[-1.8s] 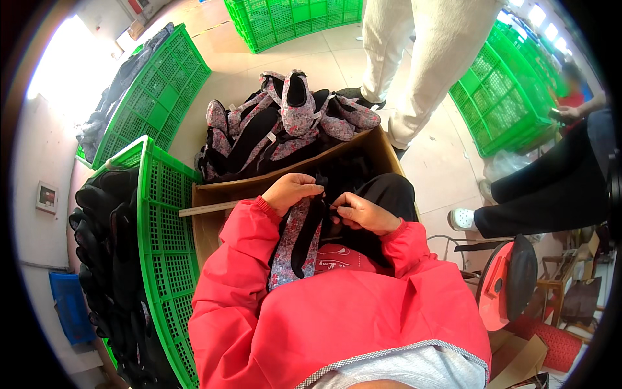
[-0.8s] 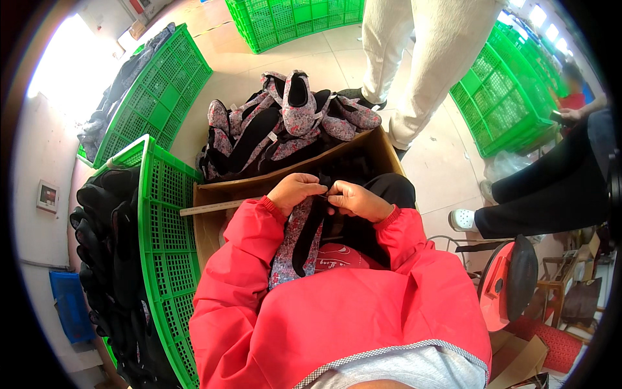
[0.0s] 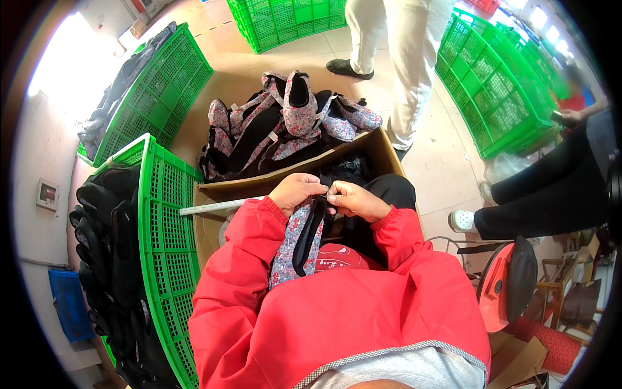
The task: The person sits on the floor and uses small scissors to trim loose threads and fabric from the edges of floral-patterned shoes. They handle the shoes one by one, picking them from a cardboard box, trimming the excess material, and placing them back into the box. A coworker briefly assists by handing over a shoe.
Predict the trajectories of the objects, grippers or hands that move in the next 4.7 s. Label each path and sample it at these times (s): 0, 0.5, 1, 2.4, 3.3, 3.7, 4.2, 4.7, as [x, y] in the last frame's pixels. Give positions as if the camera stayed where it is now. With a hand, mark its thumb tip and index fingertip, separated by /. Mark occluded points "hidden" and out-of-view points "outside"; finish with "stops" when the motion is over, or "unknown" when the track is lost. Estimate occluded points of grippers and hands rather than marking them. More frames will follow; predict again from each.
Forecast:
left hand: [324, 188]/[326, 193] [323, 187]/[322, 192] [321, 177]/[325, 177] [309, 205]/[310, 197] [309, 205]/[302, 204] [309, 208]/[306, 207] [308, 210]/[307, 207] [311, 217]/[313, 210]
right hand: [329, 197]/[331, 201] [329, 197]/[331, 200] [334, 192]/[332, 198] [323, 213]/[323, 206] [326, 207]/[325, 205] stops

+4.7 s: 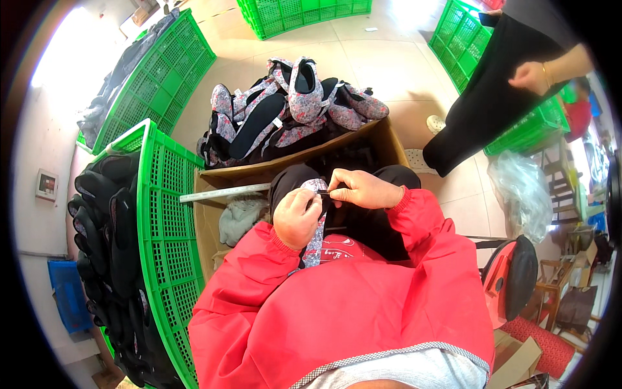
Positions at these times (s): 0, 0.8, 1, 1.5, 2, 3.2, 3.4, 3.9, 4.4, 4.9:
small scissors: [328, 192] [328, 192] [327, 193] [328, 193] [327, 193] [337, 195] [335, 193] [330, 186] [325, 179] [321, 192]
left hand: [316, 207]/[319, 200] [319, 205]/[322, 200] [318, 206]/[321, 201] [321, 212]/[322, 202] [319, 208]/[322, 202] [313, 199]/[314, 195] [313, 198]/[312, 192] [311, 195]/[309, 193] [309, 202]/[303, 198] [309, 203]/[309, 198]
right hand: [332, 195]/[336, 193] [333, 195]/[334, 193] [334, 195]/[334, 195] [332, 193]/[335, 195] [333, 195]/[333, 194] [343, 196]/[339, 192] [332, 207]/[330, 199] [325, 204]/[326, 200] [329, 180]/[324, 177] [331, 193]/[331, 190]

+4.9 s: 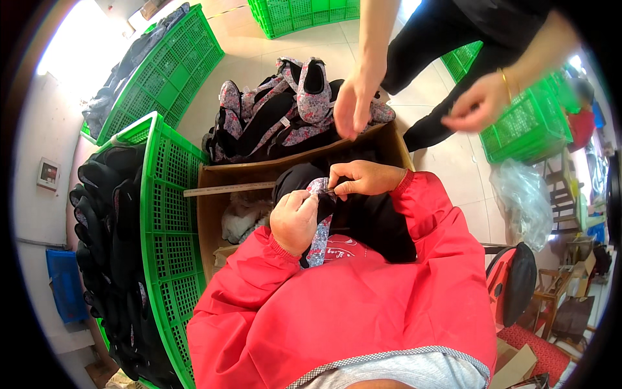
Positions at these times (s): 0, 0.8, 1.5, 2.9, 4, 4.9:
floral shoe with black lining: [319, 222] [317, 214] [352, 170] [416, 146] [391, 137] [356, 187]
small scissors: [329, 192] [337, 114] [342, 60] stops
left hand: [315, 202]/[315, 197] [310, 195]/[304, 195] [330, 169]/[324, 162] [404, 180]/[398, 176] [396, 174]/[390, 171] [345, 156]/[341, 146]
right hand: [337, 193]/[337, 190] [334, 175]/[328, 176] [375, 149]/[367, 149] [403, 179]/[401, 176] [392, 185]/[391, 178] [408, 171]/[409, 163]

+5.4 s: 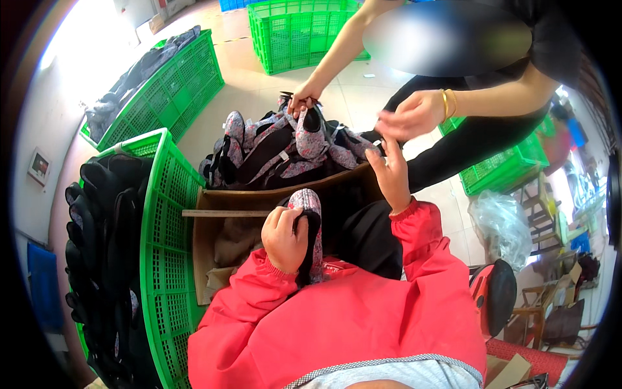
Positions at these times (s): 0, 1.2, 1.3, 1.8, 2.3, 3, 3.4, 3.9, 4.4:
left hand: [299, 216]/[300, 210] [304, 226]/[305, 220] [305, 227]/[307, 220] [301, 225]/[301, 221] [296, 216]/[294, 217] stops
right hand: [371, 152]/[378, 131] [311, 212]/[313, 207] [309, 214]/[313, 209] [329, 188]/[326, 192] [323, 206]/[318, 203] [319, 202]/[314, 200] unknown

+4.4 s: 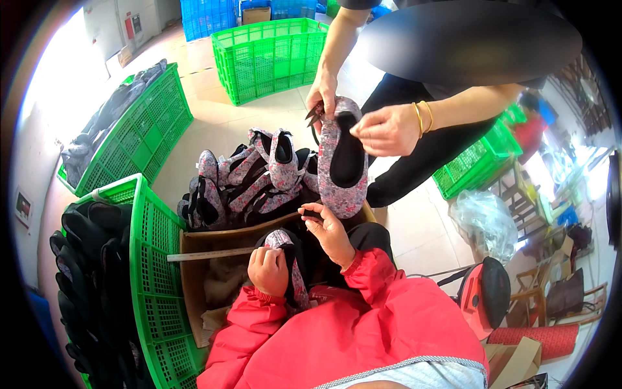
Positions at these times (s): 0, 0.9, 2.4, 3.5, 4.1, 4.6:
right hand: [307, 221]/[305, 208] [285, 207]/[287, 194] [303, 252]/[297, 248] [302, 254]/[296, 250] [335, 247]/[330, 243] [338, 251]/[332, 246]

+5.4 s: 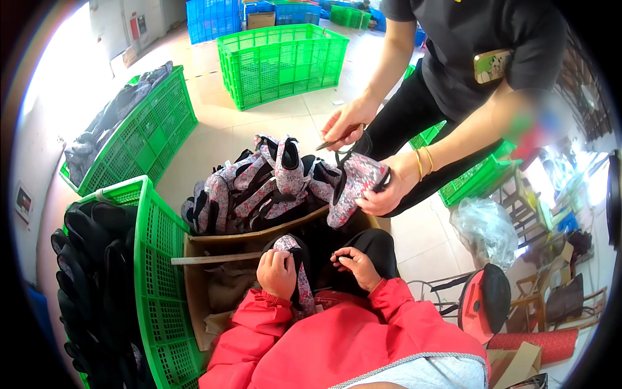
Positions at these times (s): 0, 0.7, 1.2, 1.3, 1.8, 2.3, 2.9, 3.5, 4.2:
floral shoe with black lining: [297, 273] [298, 272] [298, 273] [297, 273] [295, 277] [293, 285] [294, 282] stops
small scissors: [338, 139] [338, 139] [358, 166] [352, 167] [335, 248] [318, 250] [314, 246] [308, 246] [319, 238]
left hand: [289, 255]/[286, 257] [292, 257]/[289, 257] [289, 257]/[287, 258] [288, 256]/[286, 258] [289, 256]/[284, 252] [293, 252]/[289, 249] [292, 242]/[292, 245] [296, 239]/[296, 243] [267, 229]/[264, 230]
right hand: [342, 259]/[337, 254] [361, 182]/[354, 194] [363, 181]/[354, 196] [372, 174]/[361, 180] [338, 262]/[330, 254] [311, 259]/[305, 252] [317, 247]/[310, 249] [310, 248]/[312, 248] [322, 241]/[324, 243]

